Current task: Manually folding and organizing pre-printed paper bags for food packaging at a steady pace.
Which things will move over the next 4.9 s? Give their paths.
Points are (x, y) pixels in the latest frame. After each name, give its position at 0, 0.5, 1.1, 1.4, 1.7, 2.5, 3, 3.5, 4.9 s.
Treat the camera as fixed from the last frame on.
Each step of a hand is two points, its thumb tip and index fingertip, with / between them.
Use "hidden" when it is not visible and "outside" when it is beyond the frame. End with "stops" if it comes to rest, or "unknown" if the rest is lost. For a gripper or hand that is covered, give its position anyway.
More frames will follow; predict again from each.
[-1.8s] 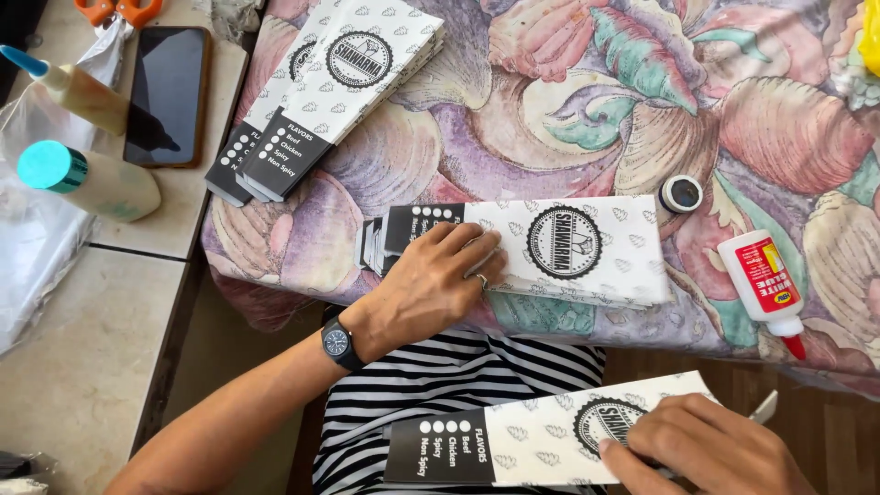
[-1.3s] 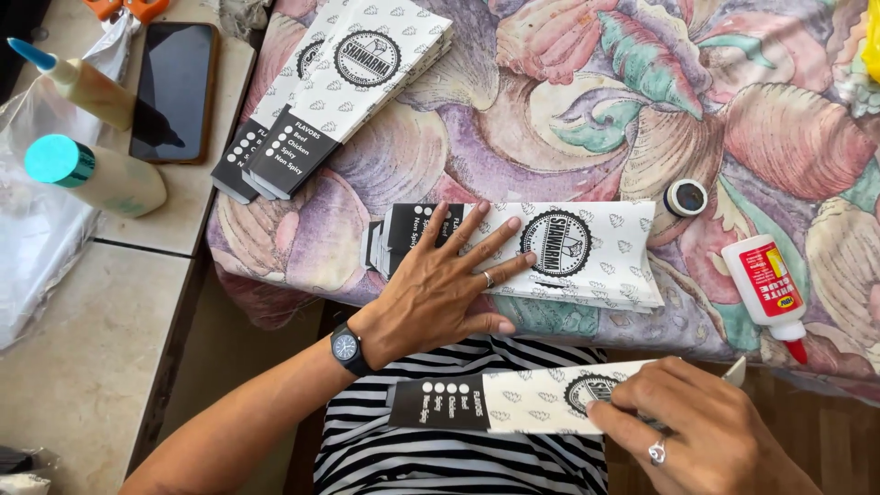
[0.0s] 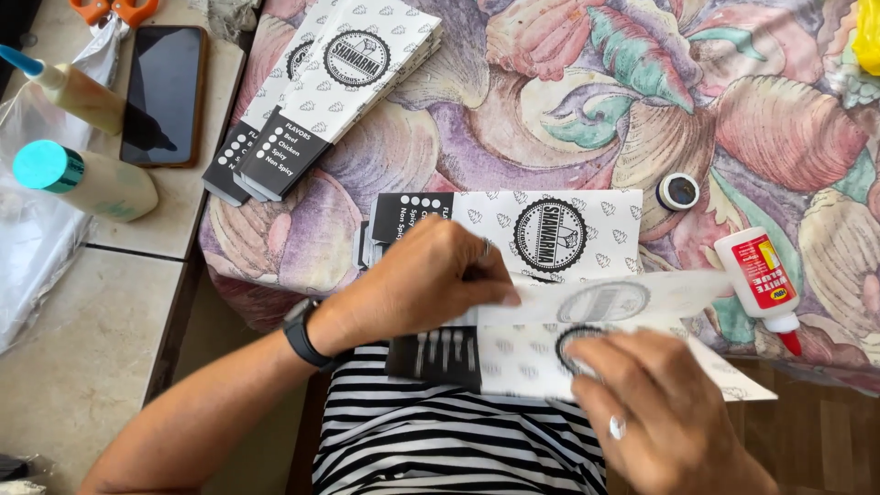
bundle of printed shawarma wrappers: (557, 360) (554, 473) (539, 424) (541, 401) (566, 354) (566, 361) (562, 449) (549, 405) (550, 351)
folded printed shawarma wrapper: (571, 302) (531, 211) (524, 228) (524, 250) (524, 250) (524, 250) hidden hidden hidden
folded printed shawarma wrapper: hidden hidden hidden hidden hidden (581, 276) (535, 246) (527, 236) (523, 229)
left hand: (520, 299)/(512, 292) (493, 165)/(471, 170) (503, 241)/(507, 182) (503, 277)/(514, 209) (546, 364)/(536, 305) (517, 235)/(508, 243) (466, 187)/(463, 191) (508, 280)/(461, 262) (497, 282)/(520, 197)
right hand: (566, 377)/(592, 365) outside (590, 454)/(580, 449) (594, 402)/(574, 420) (586, 354)/(600, 361) (586, 400)/(607, 393) (603, 468)/(609, 476) (617, 425)/(592, 422) (611, 341)/(629, 341)

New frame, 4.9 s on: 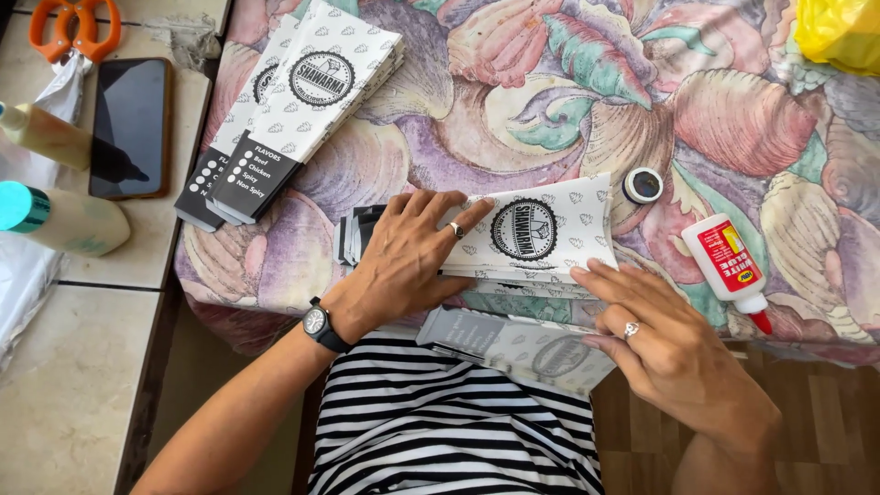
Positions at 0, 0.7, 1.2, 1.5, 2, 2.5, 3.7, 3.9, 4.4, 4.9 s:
bundle of printed shawarma wrappers: (529, 349) (529, 338) (525, 334) (524, 339) (632, 457) (573, 348) (545, 357) (545, 354) (576, 421) (605, 438)
folded printed shawarma wrapper: hidden hidden (526, 313) (525, 316) (521, 197) (508, 240) (504, 238) (504, 238) hidden hidden
folded printed shawarma wrapper: hidden hidden hidden hidden hidden hidden (538, 331) (538, 331) (517, 250) (511, 233)
left hand: (476, 285)/(490, 200) (519, 357)/(506, 305) (501, 313)/(492, 310) (505, 325)/(490, 322) (424, 156)/(429, 159) (489, 292)/(468, 278) (515, 332)/(514, 336) (514, 341)/(510, 334) (473, 188)/(469, 203) (477, 282)/(446, 259)
right hand: (588, 335)/(604, 333) (582, 325)/(596, 332) (547, 327)/(565, 302) (540, 335)/(562, 308) (665, 444)/(636, 439) (588, 347)/(619, 363) (564, 327)/(582, 334) (568, 334)/(584, 334) (610, 455)/(596, 445) (627, 467)/(627, 483)

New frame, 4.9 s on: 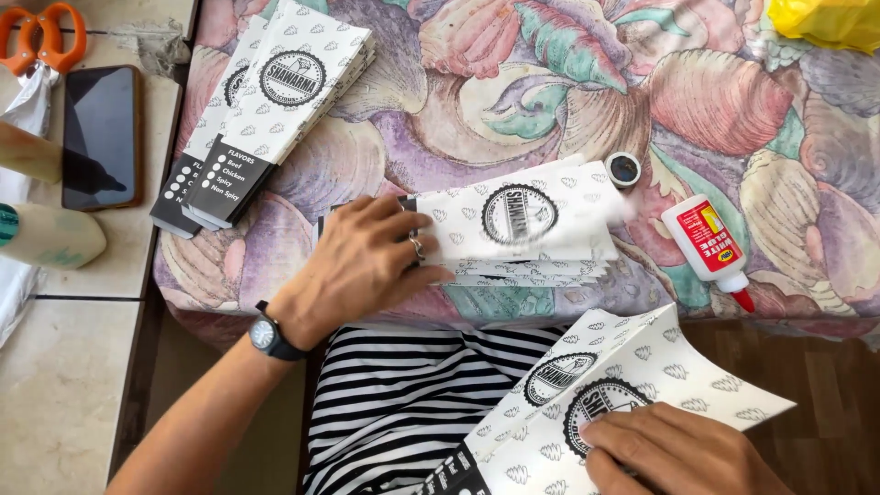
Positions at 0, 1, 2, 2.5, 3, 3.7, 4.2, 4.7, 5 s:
bundle of printed shawarma wrappers: (577, 419) (507, 336) (725, 186) (668, 217) stops
folded printed shawarma wrapper: hidden (501, 313) (466, 211) (479, 229) (474, 225) (465, 215) (461, 219) (469, 224) (469, 224)
left hand: (454, 273)/(422, 253) (481, 327)/(475, 320) (449, 270)/(423, 228) (450, 280)/(474, 182) (429, 263)/(464, 187) (444, 288)/(433, 186) (432, 255)/(434, 189) (434, 259)/(431, 182) (439, 259)/(441, 196)
right hand: (605, 448)/(606, 464) (525, 327)/(532, 302) (780, 207)/(797, 189) (585, 271)/(610, 153) (565, 274)/(501, 179) (443, 332)/(448, 278) (568, 297)/(594, 270) (521, 297)/(537, 229) (493, 295)/(490, 266)

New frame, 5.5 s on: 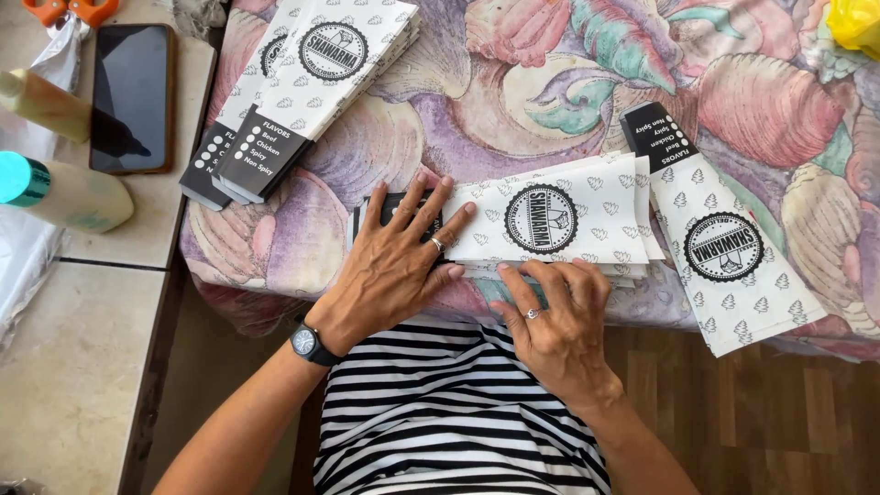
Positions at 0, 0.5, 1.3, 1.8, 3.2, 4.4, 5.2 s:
bundle of printed shawarma wrappers: (714, 230) (714, 230) (714, 230) (716, 239) (627, 279) (670, 456) (568, 354)
folded printed shawarma wrapper: hidden hidden hidden hidden (584, 211) (518, 192) (510, 235)
left hand: (466, 273)/(475, 205) (462, 262)/(489, 223) (454, 262)/(396, 180) (405, 262)/(378, 186) (543, 237)/(524, 240) (482, 149)/(465, 162) (529, 332)/(511, 300)
right hand: (490, 302)/(504, 267) (564, 247)/(568, 220) (517, 255)/(555, 171) (648, 251)/(709, 196) (619, 191)/(674, 256) outside/(742, 464) (611, 307)/(627, 316)

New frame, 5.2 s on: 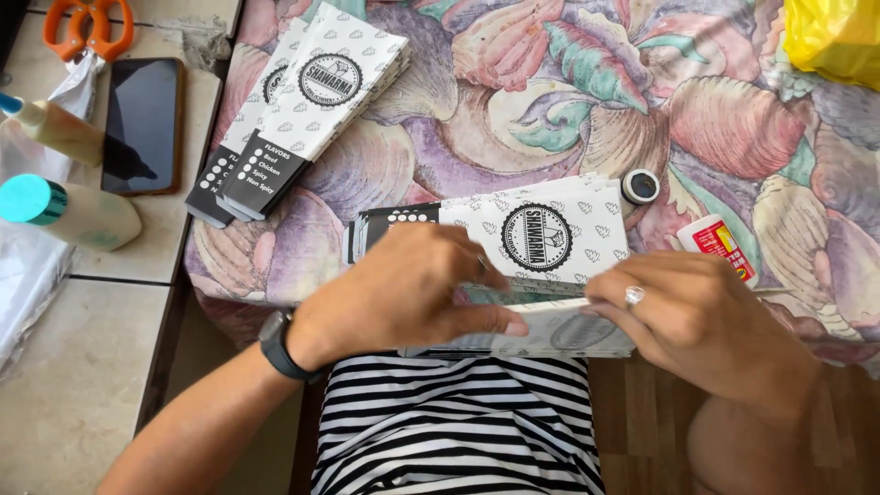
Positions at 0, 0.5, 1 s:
bundle of printed shawarma wrappers: (550, 330) (533, 314) (612, 411)
folded printed shawarma wrapper: hidden (536, 282) (508, 220)
left hand: (517, 317)/(502, 293) (508, 288)/(502, 285) (456, 165)/(444, 171)
right hand: (592, 296)/(607, 303) (555, 286)/(568, 259) (687, 428)/(646, 413)

